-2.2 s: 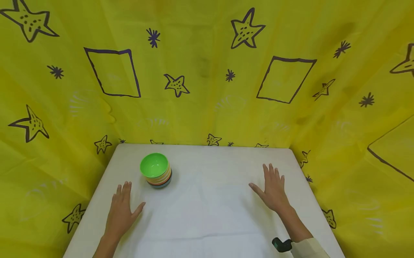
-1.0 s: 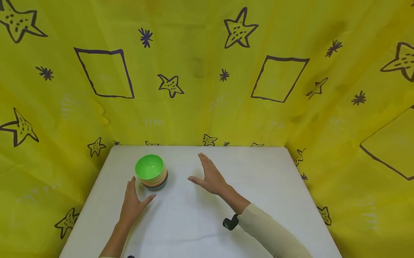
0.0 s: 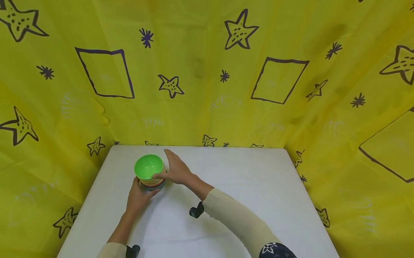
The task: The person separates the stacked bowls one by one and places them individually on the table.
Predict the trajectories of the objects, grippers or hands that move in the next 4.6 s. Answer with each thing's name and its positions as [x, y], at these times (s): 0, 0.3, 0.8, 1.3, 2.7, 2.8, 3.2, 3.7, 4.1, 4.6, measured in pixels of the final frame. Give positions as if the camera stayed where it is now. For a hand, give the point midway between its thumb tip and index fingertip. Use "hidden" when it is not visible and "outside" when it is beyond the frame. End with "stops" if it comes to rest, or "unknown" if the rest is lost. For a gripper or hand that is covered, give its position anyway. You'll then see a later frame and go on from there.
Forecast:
green bowl: [149, 167] [149, 167] [148, 167] [148, 168] [151, 159] [153, 157] [173, 152] [180, 165] [183, 171] [182, 172]
right hand: [162, 162] [157, 164] [153, 169] [155, 167] [155, 163] [158, 160] [175, 154] [184, 167] [186, 174] [187, 174]

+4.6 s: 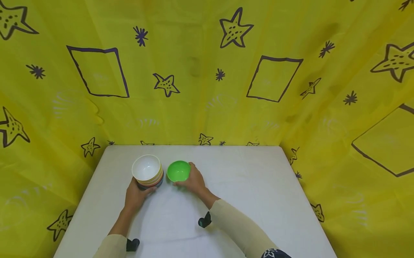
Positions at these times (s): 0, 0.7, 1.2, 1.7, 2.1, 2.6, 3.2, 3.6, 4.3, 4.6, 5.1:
white bowl: [146, 168] [146, 168] [145, 168] [145, 169] [145, 169] [144, 167] [145, 160] [154, 153] [185, 151] [196, 156] [204, 164]
right hand: [183, 174] [168, 158] [149, 162] [149, 165] [150, 166] [150, 167] [151, 160] [161, 153] [189, 153] [200, 158] [208, 166]

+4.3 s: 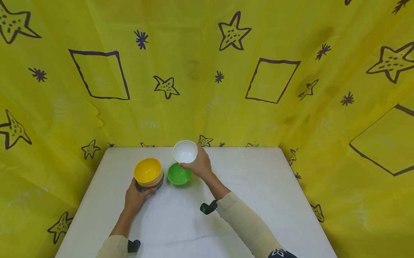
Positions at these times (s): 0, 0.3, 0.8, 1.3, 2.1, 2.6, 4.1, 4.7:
white bowl: [185, 152] [196, 156] [204, 164] [204, 170] stops
right hand: [189, 154] [199, 159] [207, 167] [207, 172] [197, 158] [166, 157] [152, 171] [150, 169]

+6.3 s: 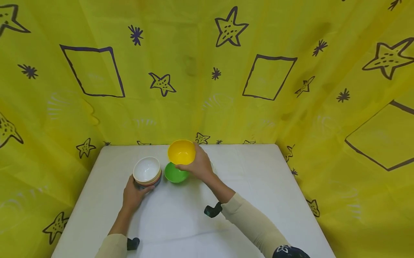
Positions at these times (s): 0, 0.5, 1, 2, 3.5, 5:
yellow bowl: [182, 153] [212, 150] [225, 159] [227, 169] stops
right hand: [185, 155] [214, 153] [228, 161] [230, 172] [212, 150] [150, 168]

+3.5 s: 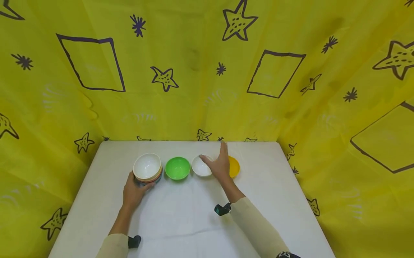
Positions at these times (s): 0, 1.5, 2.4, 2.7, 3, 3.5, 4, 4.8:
white bowl: [147, 166] [145, 166] [144, 163] [143, 164] [143, 176] [149, 197] [149, 212] [145, 210]
right hand: [215, 148] [151, 166] [149, 164] [148, 166] [149, 177] [154, 198] [155, 211] [151, 210]

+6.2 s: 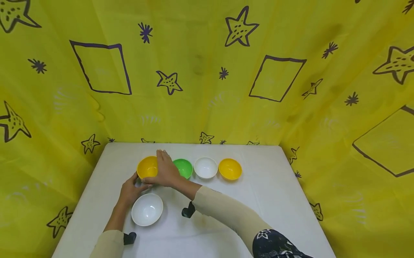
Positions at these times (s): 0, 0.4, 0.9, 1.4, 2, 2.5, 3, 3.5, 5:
yellow bowl: [149, 168] [148, 169] [149, 169] [148, 168] [151, 166] [158, 167] [170, 176] [180, 189] [180, 206]
right hand: [153, 165] [153, 169] [156, 168] [155, 169] [155, 166] [161, 167] [173, 173] [180, 188] [184, 204]

